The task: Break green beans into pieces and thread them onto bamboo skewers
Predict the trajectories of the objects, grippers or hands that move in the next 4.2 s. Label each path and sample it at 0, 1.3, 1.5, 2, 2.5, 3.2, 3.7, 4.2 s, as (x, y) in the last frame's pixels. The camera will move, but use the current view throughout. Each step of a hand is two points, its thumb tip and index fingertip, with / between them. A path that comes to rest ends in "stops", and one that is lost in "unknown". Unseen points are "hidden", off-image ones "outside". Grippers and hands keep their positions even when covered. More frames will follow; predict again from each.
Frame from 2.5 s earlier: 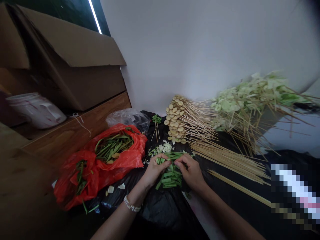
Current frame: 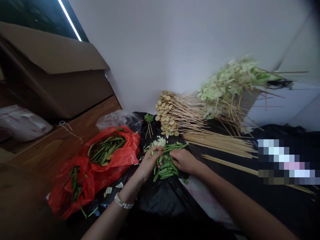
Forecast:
green bean: hidden (170, 144) (171, 144) (173, 143) (171, 145) (173, 143) (177, 143) (172, 148)
left hand: (163, 151)/(165, 150) (166, 145)/(169, 142) (167, 144)/(171, 140) (166, 143)/(167, 145) (169, 148)/(172, 148) (165, 144)/(166, 146) (172, 146)/(173, 148) (171, 150)/(174, 151)
right hand: (175, 159)/(173, 161) (175, 150)/(174, 150) (176, 145)/(174, 144) (186, 142)/(178, 140) (174, 148)/(173, 148) (182, 137)/(180, 136) (184, 134)/(183, 133) (175, 150)/(174, 151)

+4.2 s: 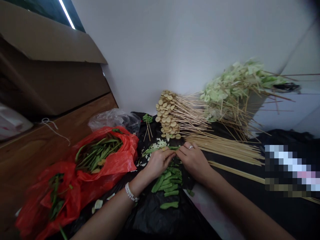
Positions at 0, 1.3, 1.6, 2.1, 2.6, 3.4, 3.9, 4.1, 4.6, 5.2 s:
green bean: (175, 153) (179, 148) (173, 150) (175, 153) (173, 150) (175, 150) (160, 151) (158, 150) hidden hidden
left hand: (175, 155)/(178, 156) (174, 150)/(178, 150) (173, 151)/(175, 154) (175, 152)/(176, 156) (171, 146)/(173, 148) (174, 148)/(173, 149) (163, 141)/(163, 145) (159, 139)/(161, 144) (157, 137)/(159, 139) (165, 143)/(166, 144)
right hand: (179, 156)/(177, 157) (183, 142)/(182, 141) (178, 151)/(173, 145) (178, 154)/(178, 158) (179, 149)/(174, 139) (186, 151)/(179, 149) (182, 150)/(180, 151) (181, 153)/(180, 151) (187, 148)/(185, 149) (181, 149)/(180, 146)

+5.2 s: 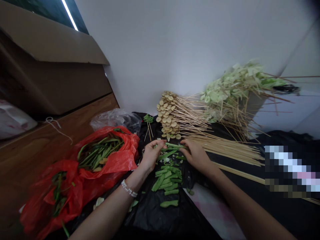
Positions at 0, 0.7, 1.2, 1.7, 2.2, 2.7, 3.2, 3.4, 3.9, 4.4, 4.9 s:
long green bean: (174, 145) (174, 152) (174, 152) (186, 145) (183, 146) (175, 152) (174, 152) (193, 150) (181, 150) (174, 151) (173, 150)
left hand: (165, 142)/(167, 144) (174, 155)/(174, 160) (174, 151)/(175, 157) (173, 149)/(172, 151) (174, 151)/(174, 157) (173, 154)/(177, 155) (171, 153)/(173, 159) (175, 156)/(174, 160) (179, 156)/(179, 160) (175, 154)/(175, 157) (169, 145)/(169, 151)
right hand: (182, 149)/(180, 145) (178, 155)/(177, 158) (179, 153)/(174, 155) (203, 132)/(201, 132) (195, 137)/(196, 127) (178, 153)/(178, 156) (179, 151)/(178, 153) (197, 137)/(194, 135) (190, 139)/(190, 134) (177, 154)/(176, 154) (181, 147)/(177, 148)

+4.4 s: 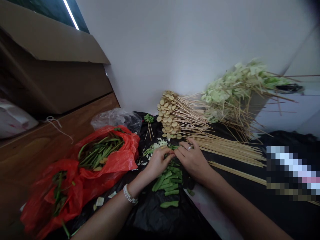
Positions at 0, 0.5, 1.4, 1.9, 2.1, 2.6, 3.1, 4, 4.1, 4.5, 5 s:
long green bean: (174, 151) (173, 150) (173, 153) (174, 149) (177, 147) (160, 151) (158, 153) hidden hidden hidden hidden
left hand: (175, 154)/(175, 157) (169, 145)/(169, 151) (176, 155)/(174, 159) (174, 149)/(173, 154) (165, 142)/(165, 148) (165, 143)/(165, 148) (163, 146)/(164, 145) (173, 152)/(174, 153) (173, 153)/(174, 154) (175, 152)/(174, 156) (175, 151)/(173, 149)
right hand: (177, 154)/(176, 154) (181, 147)/(177, 148) (178, 155)/(176, 156) (178, 152)/(175, 155) (179, 148)/(175, 150) (186, 143)/(182, 139) (185, 150)/(184, 150) (178, 153)/(178, 153) (178, 154)/(177, 152) (177, 153)/(174, 154) (190, 138)/(190, 137)

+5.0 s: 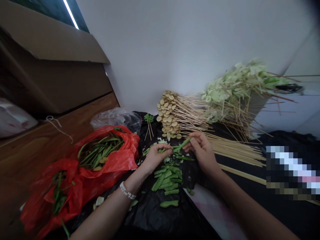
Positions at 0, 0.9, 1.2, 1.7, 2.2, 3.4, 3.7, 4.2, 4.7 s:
green bean: (182, 145) (175, 151) (174, 150) (185, 143) (175, 146) hidden hidden hidden hidden
left hand: (175, 150)/(173, 149) (176, 154)/(177, 153) (174, 151)/(176, 153) (178, 161)/(177, 158) (173, 150)/(174, 145) (165, 150)/(165, 151) (169, 149)/(169, 149) (163, 143)/(163, 142) (173, 152)/(174, 153)
right hand: (190, 138)/(190, 137) (178, 154)/(177, 155) (178, 152)/(174, 153) (191, 137)/(188, 136) (181, 148)/(180, 142) (178, 152)/(174, 145) (179, 152)/(177, 154) (184, 146)/(183, 152) (176, 153)/(175, 153)

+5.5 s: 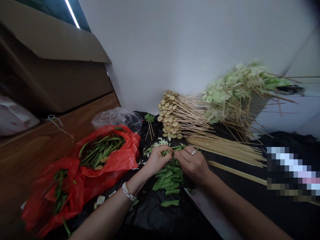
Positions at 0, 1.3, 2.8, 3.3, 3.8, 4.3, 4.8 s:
green bean: (173, 152) (181, 146) (183, 149) (177, 150) (175, 152) (175, 148) (155, 149)
left hand: (171, 153)/(174, 157) (175, 153)/(176, 153) (175, 151)/(174, 152) (173, 147)/(174, 151) (175, 155)/(177, 155) (176, 150)/(175, 152) (161, 142)/(162, 141)
right hand: (177, 157)/(174, 159) (190, 141)/(189, 136) (184, 145)/(182, 144) (184, 143)/(187, 141) (180, 154)/(177, 156) (179, 151)/(175, 152) (178, 149)/(175, 140)

